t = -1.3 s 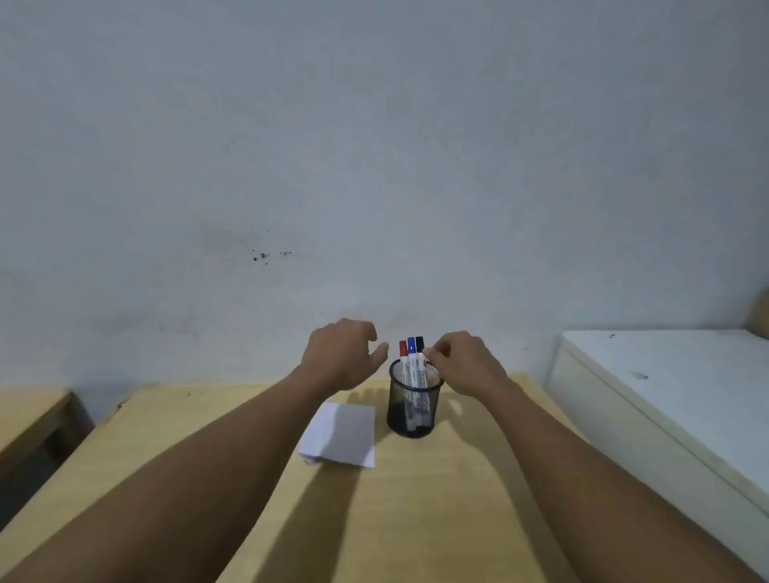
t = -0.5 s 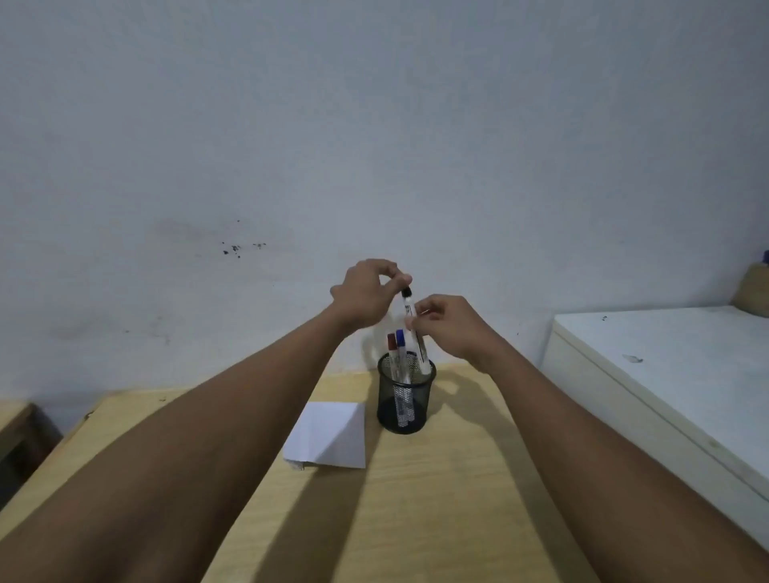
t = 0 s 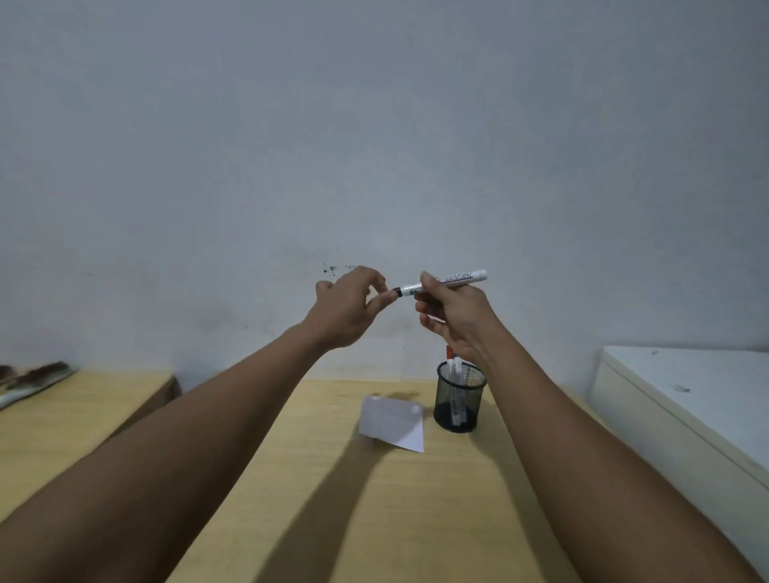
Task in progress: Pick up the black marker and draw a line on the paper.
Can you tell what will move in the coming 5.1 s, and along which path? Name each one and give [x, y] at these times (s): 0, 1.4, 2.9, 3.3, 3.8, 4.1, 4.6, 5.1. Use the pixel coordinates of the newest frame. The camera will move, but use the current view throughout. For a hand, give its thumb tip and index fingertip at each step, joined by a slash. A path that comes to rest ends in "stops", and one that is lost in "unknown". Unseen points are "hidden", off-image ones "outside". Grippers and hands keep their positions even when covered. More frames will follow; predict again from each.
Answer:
black marker: [440, 284] [399, 390] [398, 388] [421, 358] [471, 326] [482, 323] [469, 343] [472, 365]
black marker cap: [395, 292] [363, 424] [361, 430] [363, 414] [419, 341] [435, 334] [466, 311] [473, 340]
left hand: [396, 292]/[386, 290] [361, 422]/[363, 432] [362, 428]/[367, 423] [363, 410]/[370, 410] [428, 343]/[430, 335] [446, 336]/[439, 332] [473, 308]/[464, 317] [463, 342]/[457, 348]
right hand: [416, 278]/[415, 288] [373, 392]/[374, 390] [374, 389]/[377, 405] [393, 359]/[392, 360] [438, 321]/[432, 339] [452, 316]/[451, 320] [465, 334]/[465, 334] [470, 357]/[471, 332]

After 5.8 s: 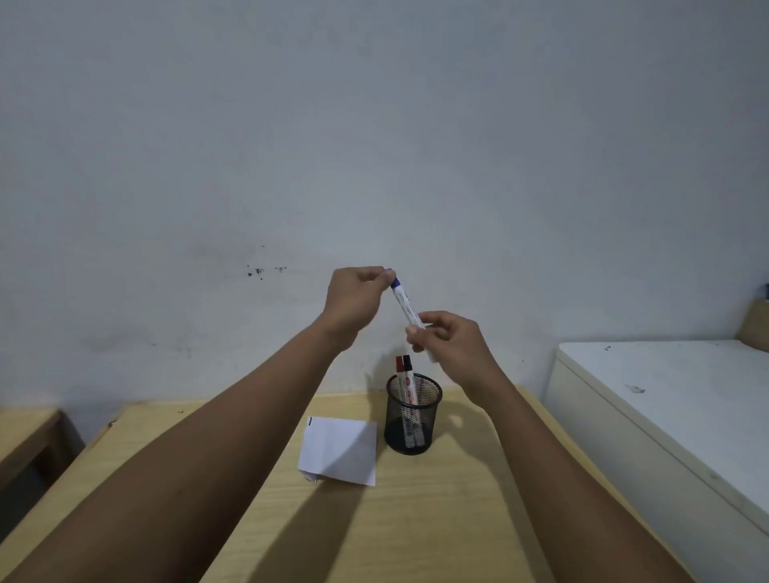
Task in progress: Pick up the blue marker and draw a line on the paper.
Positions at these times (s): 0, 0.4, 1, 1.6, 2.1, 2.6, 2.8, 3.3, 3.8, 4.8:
blue marker: [411, 315] [416, 301] [369, 318] [344, 402] [348, 409] [344, 409] [346, 411] [352, 406] [381, 349] [443, 331]
blue marker cap: [394, 281] [368, 317] [300, 367] [304, 454] [304, 456] [304, 454] [304, 454] [303, 455] [313, 386] [393, 331]
left hand: [394, 270]/[401, 277] [377, 325]/[366, 319] [302, 364]/[299, 371] [311, 452]/[313, 452] [308, 456]/[308, 457] [309, 455]/[310, 449] [309, 455]/[310, 448] [310, 455]/[308, 450] [322, 383]/[321, 379] [409, 337]/[396, 331]
right hand: [410, 322]/[412, 318] [389, 295]/[381, 311] [336, 320]/[334, 326] [313, 406]/[319, 410] [319, 410]/[323, 423] [317, 411]/[319, 421] [319, 412]/[325, 432] [322, 410]/[324, 417] [352, 341]/[349, 361] [421, 306]/[477, 305]

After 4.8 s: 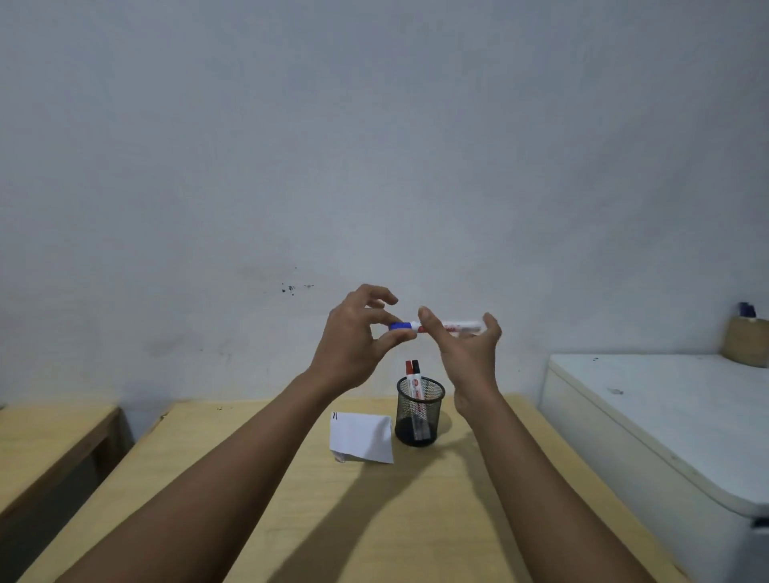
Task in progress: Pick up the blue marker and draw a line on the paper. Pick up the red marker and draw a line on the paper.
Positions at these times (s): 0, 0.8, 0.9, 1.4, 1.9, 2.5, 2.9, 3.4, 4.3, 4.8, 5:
blue marker: [439, 327] [439, 345] [435, 354] [425, 394] stops
red marker: [412, 398] [412, 398] [412, 398] [412, 393] [394, 320] [388, 329] [381, 334] [372, 377] [362, 402] stops
blue marker cap: [400, 326] [444, 319] [437, 329] [425, 365] stops
red marker cap: [408, 367] [408, 367] [408, 367] [411, 364] [374, 302] [349, 345] [341, 358] [337, 431] [331, 443] stops
left hand: [413, 330]/[403, 327] [413, 355]/[400, 350] [413, 361]/[400, 352] [414, 362]/[409, 353] [381, 297]/[376, 295] [354, 346]/[352, 343] [345, 351]/[345, 376] [342, 424]/[334, 425] [335, 439]/[333, 438] stops
right hand: [422, 307]/[469, 311] [433, 346]/[448, 304] [431, 354]/[439, 316] [432, 364]/[426, 351] [410, 321]/[412, 324] [364, 323]/[361, 342] [362, 332]/[357, 348] [344, 380]/[351, 382] [338, 403]/[338, 413] stops

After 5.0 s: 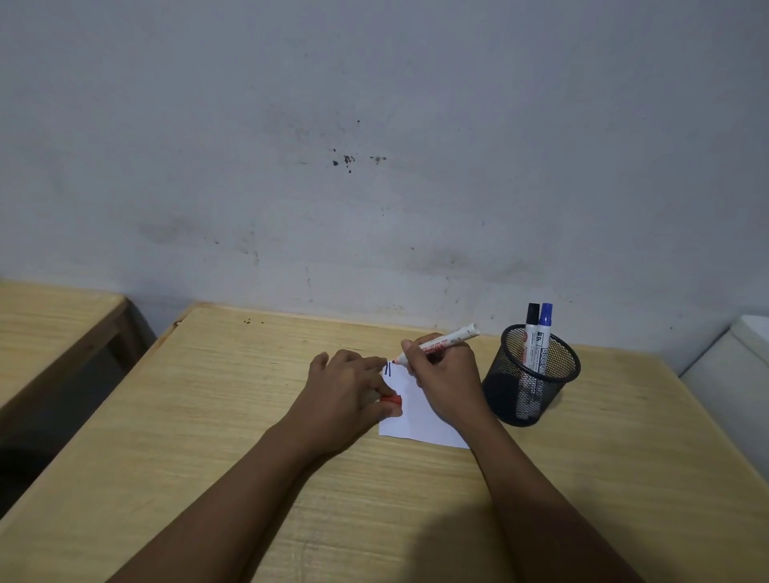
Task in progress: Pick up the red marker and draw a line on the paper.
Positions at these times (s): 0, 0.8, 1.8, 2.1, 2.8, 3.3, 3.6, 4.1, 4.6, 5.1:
red marker: [437, 344] [437, 343] [446, 343] [468, 316] [742, 268] outside [693, 295] [624, 316] [579, 330] [550, 346]
red marker cap: [392, 400] [392, 401] [392, 400] [392, 397] [560, 313] [631, 276] [595, 298] [645, 264] [591, 292] [554, 303]
left hand: [401, 402]/[395, 393] [400, 403]/[397, 394] [401, 403]/[395, 393] [402, 400]/[398, 391] [602, 320]/[570, 295] [645, 294]/[603, 273] [643, 313]/[590, 286] [674, 279]/[629, 271] [551, 367]/[518, 331] [543, 369]/[520, 330]
right hand: [406, 340]/[403, 358] [405, 343]/[405, 358] [412, 343]/[413, 355] [426, 313]/[426, 325] [631, 245]/[602, 295] [698, 207]/[612, 295] [705, 251]/[682, 264] [589, 308]/[602, 300] [563, 324]/[589, 275] [551, 313]/[560, 281]

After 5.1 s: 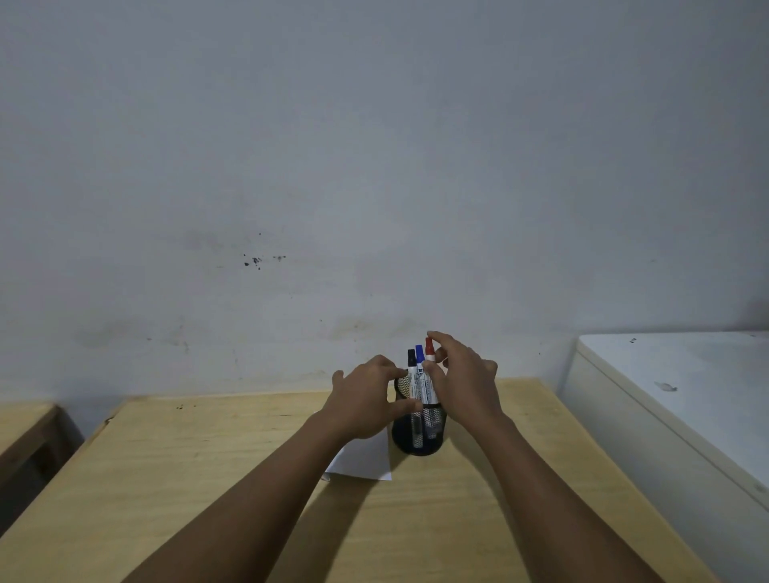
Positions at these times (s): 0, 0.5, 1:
right hand: [428, 355]/[432, 329] [423, 360]/[426, 340] [428, 348]/[415, 342]

